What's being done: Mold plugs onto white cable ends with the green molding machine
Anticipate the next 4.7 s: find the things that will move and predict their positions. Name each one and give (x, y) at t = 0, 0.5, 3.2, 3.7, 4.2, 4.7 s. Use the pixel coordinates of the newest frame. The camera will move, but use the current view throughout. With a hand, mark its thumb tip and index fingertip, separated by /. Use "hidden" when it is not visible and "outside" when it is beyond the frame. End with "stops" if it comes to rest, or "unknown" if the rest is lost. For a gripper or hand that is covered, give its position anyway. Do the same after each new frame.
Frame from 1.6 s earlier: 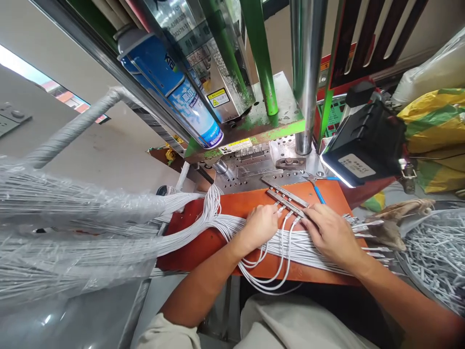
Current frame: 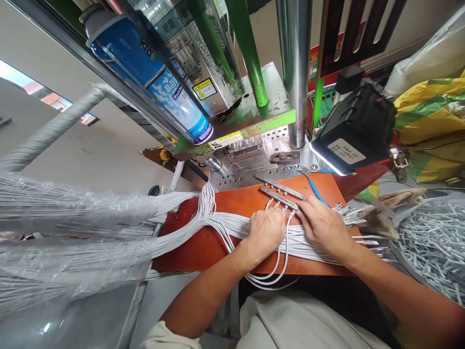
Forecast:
bunch of white cables: (278, 264) (278, 264) (253, 199) (256, 198) (248, 192) (248, 192)
left hand: (283, 213)/(278, 219) (284, 213)/(280, 220) (245, 163)/(247, 154) (245, 159)/(247, 149) (207, 260)/(209, 240) (208, 256)/(209, 237)
right hand: (300, 211)/(298, 211) (300, 213)/(293, 210) (253, 160)/(246, 152) (248, 158)/(246, 152) unknown

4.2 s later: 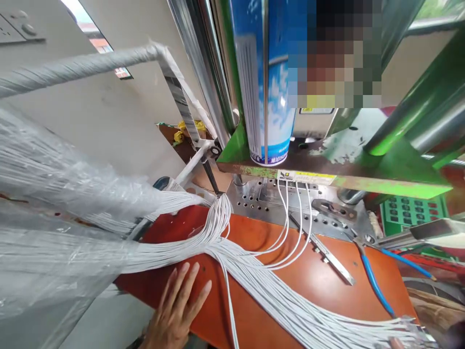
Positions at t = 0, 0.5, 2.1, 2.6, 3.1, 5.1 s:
metal cable holder bar: (325, 252) (325, 252) (325, 252) (325, 252) (325, 252) (344, 266)
left hand: (194, 313)/(208, 287) (195, 303)/(208, 280) unknown

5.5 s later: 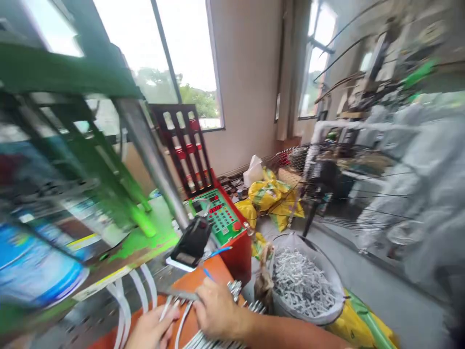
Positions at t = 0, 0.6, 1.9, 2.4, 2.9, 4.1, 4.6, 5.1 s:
metal cable holder bar: (180, 295) (184, 296) (181, 296) (181, 301) (183, 303) (170, 310) stops
bunch of white cables: (134, 302) (134, 302) (134, 302) (134, 302) (134, 302) (128, 343) (130, 320) (123, 323)
bunch of white cables: (169, 325) outside outside outside outside outside stops
left hand: (184, 305)/(181, 320) (180, 311)/(178, 323) (162, 304)/(162, 313) (160, 310)/(162, 320) (163, 307)/(163, 323) (131, 272)/(143, 282) (129, 272)/(145, 276) (113, 267)/(130, 273)
right hand: (197, 307)/(201, 305) (196, 301)/(194, 303) (196, 299)/(194, 299) (193, 304)/(192, 302) (192, 309)/(190, 309) (187, 318)/(184, 309) unknown

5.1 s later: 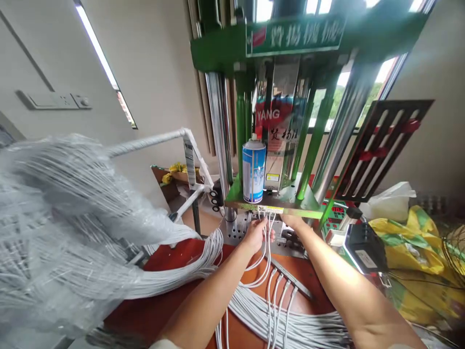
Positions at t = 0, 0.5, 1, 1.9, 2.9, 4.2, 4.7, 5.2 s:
metal cable holder bar: hidden (279, 245) (275, 259) hidden (288, 257) stops
metal cable holder bar: (291, 278) (291, 278) (291, 278) (291, 278) (291, 278) (285, 263) hidden hidden
bunch of white cables: (263, 250) (270, 281) (266, 295) (260, 299) (286, 299) hidden hidden hidden
bunch of white cables: (278, 315) (278, 315) (278, 315) (278, 315) (278, 315) (282, 302) (267, 257) (268, 261)
left hand: (270, 213)/(271, 223) (276, 264)/(282, 275) (274, 277)/(277, 290) (265, 290)/(269, 307) (287, 293)/(298, 289) outside/(291, 319) (274, 233)/(271, 237) (266, 229)/(269, 220)
right hand: (273, 201)/(276, 196) (292, 246)/(292, 250) (287, 256)/(289, 264) (296, 249)/(296, 256) outside/(390, 342) (303, 273)/(298, 271) (272, 203)/(275, 204) (273, 229)/(269, 220)

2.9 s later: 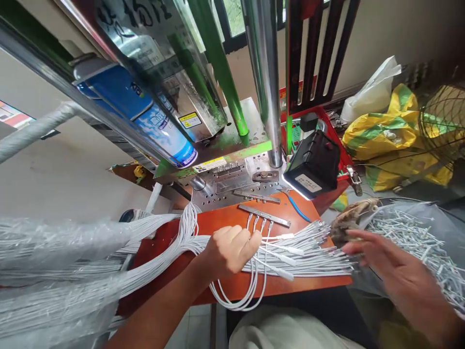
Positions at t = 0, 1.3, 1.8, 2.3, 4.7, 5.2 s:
bunch of white cables: (256, 276) (259, 243) (237, 212) (239, 215) (243, 201) (243, 201)
left hand: (251, 241)/(260, 235) (276, 278)/(268, 253) (237, 186)/(238, 191) (230, 185)/(231, 174) unknown
right hand: (367, 251)/(353, 237) (272, 212)/(270, 211) (230, 154)/(236, 153) (237, 182)/(232, 174) unknown

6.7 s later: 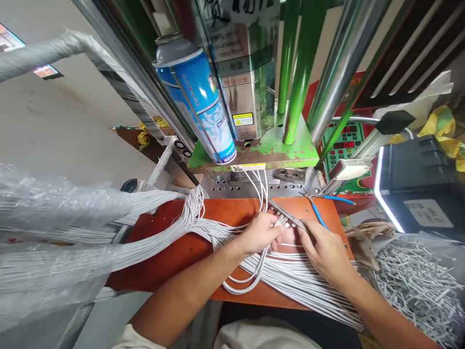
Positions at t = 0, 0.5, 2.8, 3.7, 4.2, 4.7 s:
metal cable holder bar: (289, 216) (289, 216) (290, 219) (280, 217) (286, 222) (281, 221)
bunch of white cables: (262, 194) (262, 194) (262, 194) (262, 194) (262, 194) (254, 203)
bunch of white cables: (258, 267) (263, 271) (263, 265) (259, 278) (266, 280) (265, 272)
left hand: (292, 227)/(282, 236) (298, 231)/(287, 239) (270, 212)/(268, 221) (285, 237)/(281, 242) (287, 235)/(280, 241) (259, 171)/(261, 172)

